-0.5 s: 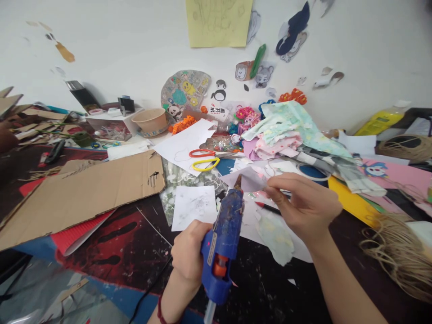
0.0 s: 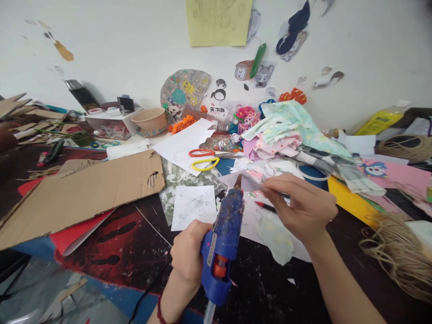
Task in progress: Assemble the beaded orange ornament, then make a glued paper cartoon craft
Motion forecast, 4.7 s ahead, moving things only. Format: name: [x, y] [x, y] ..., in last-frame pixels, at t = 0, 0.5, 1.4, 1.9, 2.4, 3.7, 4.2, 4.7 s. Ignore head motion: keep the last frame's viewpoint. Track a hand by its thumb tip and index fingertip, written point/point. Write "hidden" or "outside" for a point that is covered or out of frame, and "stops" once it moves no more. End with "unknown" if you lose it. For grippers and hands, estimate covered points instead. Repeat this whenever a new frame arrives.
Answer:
blue hot glue gun: [223, 243] [229, 241] [228, 237] [241, 244] [235, 240] [229, 236] [232, 240] [224, 235]
small pale lilac paper piece: [242, 180] [244, 179] [250, 172] [255, 172] [258, 169] [258, 171] [251, 173] [245, 175]
right hand: [264, 187]/[262, 193] [266, 185]/[264, 192] [273, 181]/[273, 190] [276, 180]/[277, 188] [278, 180]/[279, 186] [278, 180]/[277, 186] [273, 181]/[274, 188] [268, 185]/[267, 191]

